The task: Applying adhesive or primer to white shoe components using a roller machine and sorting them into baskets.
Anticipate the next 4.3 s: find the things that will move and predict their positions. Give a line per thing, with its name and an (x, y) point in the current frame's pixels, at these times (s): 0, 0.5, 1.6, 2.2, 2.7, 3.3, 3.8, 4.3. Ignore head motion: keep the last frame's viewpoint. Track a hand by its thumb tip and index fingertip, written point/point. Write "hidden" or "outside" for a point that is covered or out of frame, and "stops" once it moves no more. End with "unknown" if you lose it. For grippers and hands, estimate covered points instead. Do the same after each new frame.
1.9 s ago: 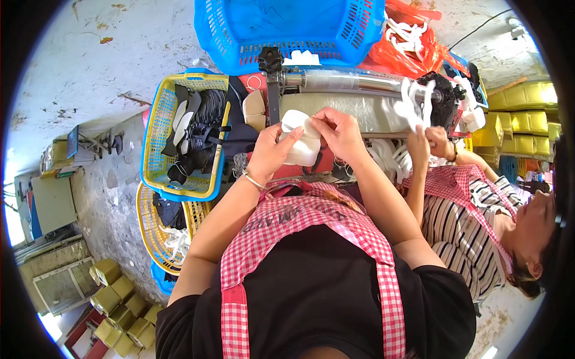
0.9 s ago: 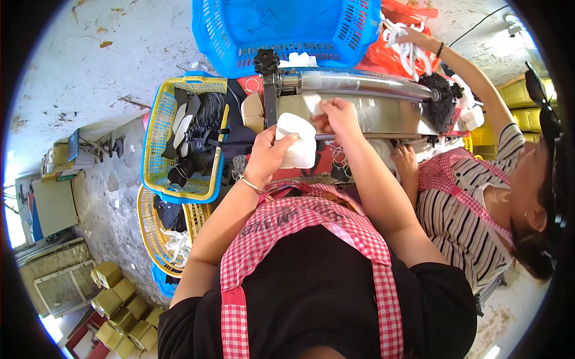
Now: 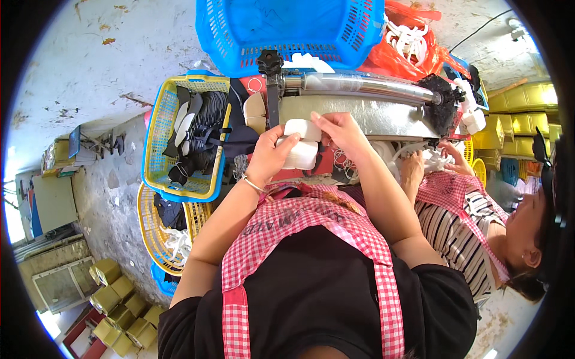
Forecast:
left hand: (298, 136)/(301, 132) (294, 129)/(295, 127) (293, 128)/(291, 129) (290, 127)/(289, 127) (294, 131)/(294, 126) (295, 133)/(293, 130) (294, 134)/(294, 133) (298, 132)/(300, 130)
right hand: (311, 123)/(313, 131) (313, 114)/(311, 118) (307, 124)/(312, 127) (324, 92)/(321, 99) (335, 100)/(333, 106) (308, 129)/(309, 127) (320, 100)/(318, 108) (323, 96)/(320, 102)

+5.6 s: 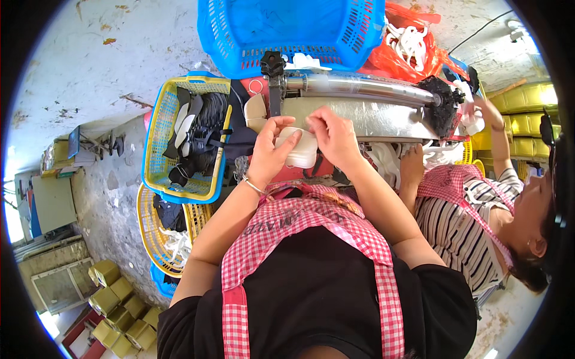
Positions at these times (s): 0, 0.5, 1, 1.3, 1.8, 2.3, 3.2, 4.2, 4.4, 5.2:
stack of white shoe pieces: (302, 149) (304, 139) (301, 137) (298, 136) (294, 136) (297, 142) (293, 143) (292, 145) (295, 144) (297, 140)
left hand: (297, 133)/(292, 123) (302, 128)/(298, 114) (299, 125)/(295, 122) (296, 124)/(295, 123) (291, 125)/(288, 122) (295, 130)/(292, 128) (290, 126)/(291, 123) (287, 125)/(286, 118) (287, 121)/(285, 122) (294, 129)/(292, 125)
right hand: (310, 122)/(312, 125) (310, 114)/(311, 116) (311, 121)/(311, 122) (322, 109)/(318, 115) (306, 121)/(310, 126) (325, 109)/(323, 114) (325, 108)/(325, 113) (301, 131)/(303, 140) (324, 106)/(320, 114) (324, 99)/(322, 106)

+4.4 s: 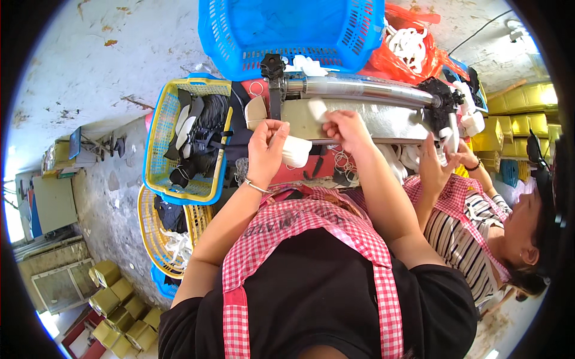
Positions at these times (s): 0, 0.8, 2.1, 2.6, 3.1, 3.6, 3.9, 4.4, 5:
stack of white shoe pieces: (296, 151) (298, 147) (301, 159) (300, 163) (302, 168) (307, 171) (303, 176) (300, 161) (287, 141)
left hand: (288, 127)/(286, 128) (295, 136)/(293, 131) (297, 140)/(289, 141) (300, 142)/(297, 139) (302, 149)/(301, 140) (305, 152)/(304, 148) (302, 148)/(299, 148) (306, 148)/(303, 141) (296, 137)/(295, 129)
right hand: (326, 112)/(322, 120) (326, 104)/(323, 111) (319, 109)/(317, 114) (321, 118)/(324, 120) (330, 104)/(332, 106) (327, 133)/(327, 130) (323, 125)/(329, 116) (315, 126)/(316, 126) (301, 141)/(304, 139)

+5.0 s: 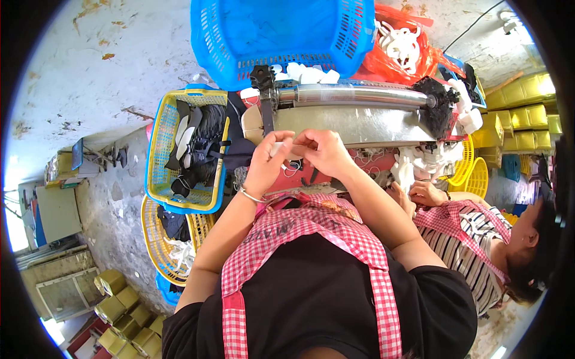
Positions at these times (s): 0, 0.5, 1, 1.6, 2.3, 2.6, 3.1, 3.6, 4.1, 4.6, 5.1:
stack of white shoe pieces: (282, 150) (295, 152) (287, 146) (279, 161) (288, 162) (288, 164) (295, 161) hidden hidden hidden hidden
loose bunch of white shoe pieces: (307, 74) (307, 74) (307, 74) (307, 74) (307, 74) (307, 74) (307, 74) (307, 74) (300, 73) (305, 80) (295, 77)
left hand: (291, 146)/(290, 137) (300, 152)/(298, 144) (294, 150)/(293, 142) (280, 163)/(283, 155) (283, 169)/(275, 185) (285, 169)/(288, 183) (282, 169)/(279, 181) (242, 125)/(247, 127) (250, 105)/(252, 92) (250, 83)/(248, 77) (298, 96)/(281, 61)
right hand: (296, 149)/(299, 147) (317, 122)/(318, 125) (308, 140)/(306, 138) (322, 132)/(322, 133) (334, 124)/(332, 128) (323, 122)/(319, 126) (310, 150)/(312, 150) (327, 110)/(322, 116) (311, 92)/(322, 66) (319, 78)/(322, 70) (303, 91)/(302, 68)

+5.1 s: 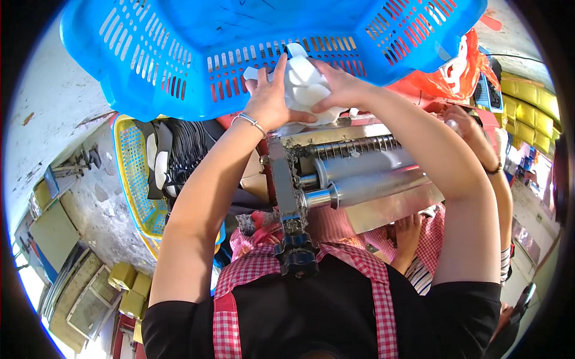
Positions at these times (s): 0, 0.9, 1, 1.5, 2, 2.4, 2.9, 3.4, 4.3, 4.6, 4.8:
loose bunch of white shoe pieces: (305, 86) (246, 62) (241, 60) (206, 84) (173, 177) (197, 245) (200, 276) (179, 270) (213, 217) (205, 221) (208, 221)
small handful of white pieces with a thin strip: hidden (360, 103) (360, 100) (368, 74) (269, 56) (251, 52) (161, 148) (173, 122) (185, 114) (191, 111) (192, 115)
left hand: (309, 118)/(279, 54) (250, 59)/(240, 40) (243, 57)/(232, 37) (206, 79)/(187, 55) (183, 185)/(157, 153) (217, 253)/(188, 229) (207, 278)/(191, 269) (180, 270)/(173, 269) (216, 222)/(208, 218) (206, 225)/(199, 223) (210, 225)/(206, 224)
right hand: (316, 110)/(311, 60) (369, 105)/(361, 98) (369, 112)/(363, 106) (316, 48)/(315, 39) (268, 61)/(269, 49) (249, 60)/(241, 47) (168, 153)/(158, 143) (174, 128)/(174, 118) (185, 120)/(188, 113) (193, 119)/(195, 109) (193, 122)/(195, 112)

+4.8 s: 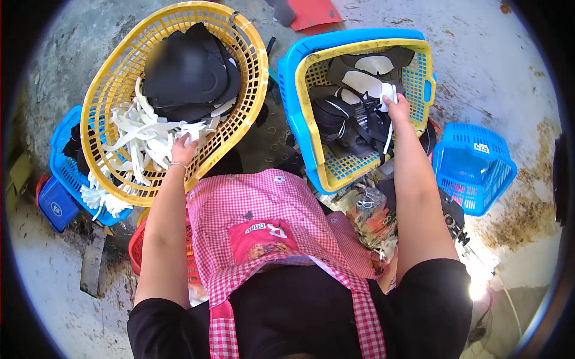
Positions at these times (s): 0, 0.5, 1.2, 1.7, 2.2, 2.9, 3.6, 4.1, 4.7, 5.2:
loose bunch of white shoe pieces: (193, 133) (178, 143) (186, 142) (190, 140) (190, 140) (190, 140) (190, 140) (190, 140) (190, 140) hidden
small handful of white pieces with a thin strip: (388, 95) (303, 115) (188, 123) hidden hidden hidden hidden hidden hidden hidden
yellow oval basket with black uppers and white strips: (175, 101) (175, 101) (175, 101) (175, 101) (175, 101) (175, 101) (175, 101) (172, 102) (101, 68) outside
left hand: (196, 141)/(184, 131) (193, 151)/(194, 134) (185, 140)/(182, 130) (213, 151)/(195, 140) (202, 148)/(220, 135) (317, 215)/(316, 197) (262, 234)/(284, 203) (197, 209)/(206, 203) (208, 211)/(206, 215) (219, 221)/(227, 228)
right hand: (383, 97)/(388, 96) (302, 129)/(309, 109) (185, 131)/(186, 110) (134, 121)/(149, 105) (218, 203)/(223, 163) (298, 208)/(302, 188) (261, 180)/(256, 171) (228, 129)/(227, 130) (231, 59)/(226, 61) outside

